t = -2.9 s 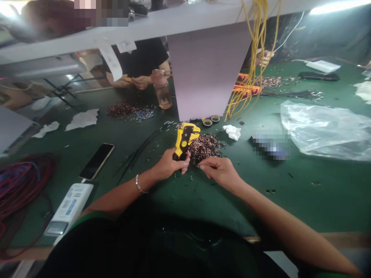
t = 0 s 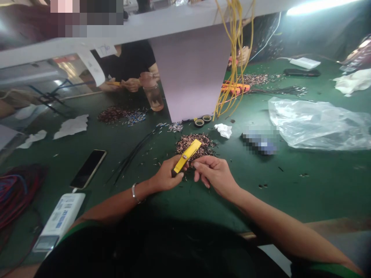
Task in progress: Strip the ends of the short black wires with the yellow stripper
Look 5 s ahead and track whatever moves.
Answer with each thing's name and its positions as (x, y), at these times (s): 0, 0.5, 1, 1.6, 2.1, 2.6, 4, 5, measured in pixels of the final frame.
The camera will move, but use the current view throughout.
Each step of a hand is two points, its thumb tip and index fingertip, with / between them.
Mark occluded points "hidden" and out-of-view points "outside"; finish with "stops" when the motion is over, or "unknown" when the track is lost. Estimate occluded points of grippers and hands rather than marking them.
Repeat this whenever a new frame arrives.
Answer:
yellow and black wire stripper: (187, 157) (192, 163) (192, 163) (192, 163) (187, 157) (180, 151) (178, 154) (171, 149)
left hand: (183, 174)/(187, 166) (180, 175)/(187, 159) (180, 175)/(186, 161) (181, 173)/(185, 166) (182, 171)/(181, 168) (174, 176)/(187, 169) (173, 177)/(184, 171) (166, 169)/(180, 163)
right hand: (193, 164)/(193, 168) (193, 168)/(195, 173) (195, 168)/(197, 173) (198, 169)/(201, 177) (194, 164)/(195, 167) (194, 162)/(196, 164) (190, 171)/(185, 175) (192, 171)/(189, 173)

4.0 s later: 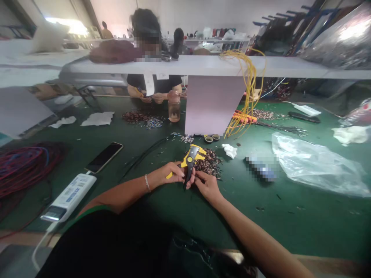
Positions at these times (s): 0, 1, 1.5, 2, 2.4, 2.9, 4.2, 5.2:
yellow and black wire stripper: (191, 158) (185, 153) (188, 151) (191, 154) (198, 161) (206, 172) (192, 155) (200, 166)
short black wire: hidden (195, 175) (208, 167) (210, 165) (208, 167) hidden (213, 165) (210, 171)
left hand: (183, 177)/(192, 174) (178, 169)/(190, 167) (176, 172)/(193, 164) (176, 175)/(198, 166) (190, 184)/(198, 172) (194, 183)/(203, 166) (182, 175)/(200, 168) (186, 174)/(197, 159)
right hand: (196, 177)/(190, 180) (198, 177)/(195, 179) (212, 168)/(208, 168) (214, 168)/(209, 167) (209, 169)/(205, 168) (209, 172)/(209, 175) (217, 169)/(214, 167) (210, 171)/(208, 170)

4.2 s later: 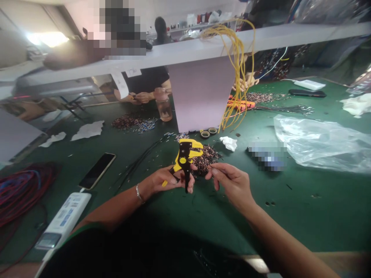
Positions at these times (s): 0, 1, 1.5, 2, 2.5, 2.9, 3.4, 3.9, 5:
yellow and black wire stripper: (185, 158) (196, 167) (201, 176) (188, 159) stops
left hand: (175, 183)/(195, 171) (183, 179)/(192, 160) (184, 181)/(194, 165) (182, 189)/(196, 178) (177, 186)/(195, 176) (177, 191)/(197, 181) (177, 191)/(193, 183) (176, 192)/(191, 184) (186, 187)/(188, 183)
right hand: (214, 171)/(210, 169) (207, 173)/(204, 172) (203, 180)/(202, 182) (209, 175)/(203, 173) (216, 168)/(210, 166) stops

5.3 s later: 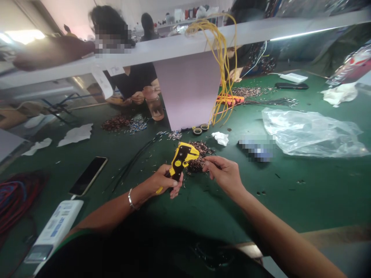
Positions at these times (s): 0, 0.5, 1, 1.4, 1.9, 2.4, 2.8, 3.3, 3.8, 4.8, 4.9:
yellow and black wire stripper: (181, 158) (180, 154) (174, 151) (178, 156) (178, 156) (173, 154) (173, 155) (178, 160) (177, 156) (180, 163) (180, 163)
short black wire: (203, 158) (204, 159) (196, 170) (191, 178) (191, 176) (191, 176) (192, 176) (193, 177) (195, 175) (192, 173) (192, 173)
left hand: (179, 186)/(180, 181) (173, 181)/(180, 176) (177, 174)/(179, 165) (180, 178)/(179, 172) (171, 183)/(181, 175) (170, 182)/(180, 174) (168, 183)/(179, 175) (167, 188)/(179, 182) (170, 184)/(181, 175) (182, 175)/(187, 174) (182, 176)/(186, 178)
right hand: (207, 162)/(202, 162) (206, 161)/(203, 162) (199, 170)/(195, 173) (194, 179)/(188, 181) (195, 178)/(190, 182) (195, 177)/(191, 182) (195, 176)/(192, 181) (196, 177)/(193, 182) (198, 175)/(195, 180) (196, 175)/(191, 178) (195, 175)/(190, 178)

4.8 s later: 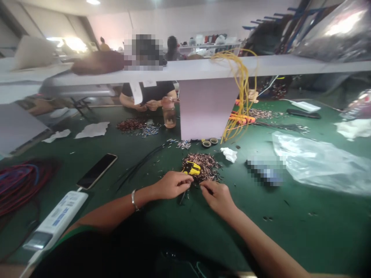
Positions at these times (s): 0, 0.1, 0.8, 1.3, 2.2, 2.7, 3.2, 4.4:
yellow and black wire stripper: (190, 171) (190, 171) (190, 171) (190, 171) (192, 174) (197, 174) (202, 175) (192, 167)
short black wire: (200, 184) (199, 184) (206, 182) (213, 175) (210, 173) hidden hidden (213, 172)
left hand: (190, 184)/(194, 184) (189, 186)/(193, 188) (178, 178)/(179, 181) (181, 169)/(180, 166) (185, 175)/(190, 171) (193, 195)/(193, 171) (195, 191)/(197, 180) (181, 199)/(199, 186)
right hand: (204, 187)/(198, 189) (203, 186)/(197, 188) (209, 184)/(204, 185) (215, 175)/(211, 177) (211, 174)/(209, 176) (205, 180)/(203, 179) (211, 177)/(210, 177) (215, 174)/(214, 173)

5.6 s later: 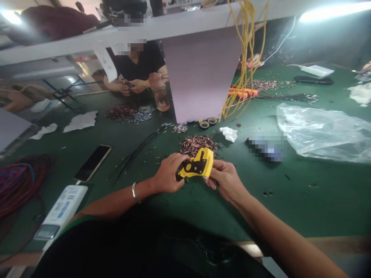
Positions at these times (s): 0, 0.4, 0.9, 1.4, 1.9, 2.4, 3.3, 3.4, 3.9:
yellow and black wire stripper: (197, 166) (196, 167) (191, 161) (196, 169) (197, 170) (196, 168) (193, 162) (194, 160) (188, 150)
short black wire: hidden hidden (201, 168) hidden hidden hidden (200, 167) (203, 166) (204, 159)
left hand: (182, 178)/(190, 160) (181, 178)/(190, 162) (182, 182)/(190, 177) (182, 180)/(191, 164) (181, 181)/(190, 167) (182, 180)/(189, 169) (183, 177)/(185, 175) (185, 179)/(186, 175) (173, 176)/(191, 172)
right hand: (202, 168)/(204, 173) (202, 171)/(204, 175) (201, 170)/(200, 174) (200, 173)/(204, 179) (200, 174)/(206, 180) (202, 174)/(205, 179) (201, 169)/(202, 174) (201, 168)/(202, 171) (206, 162)/(203, 161)

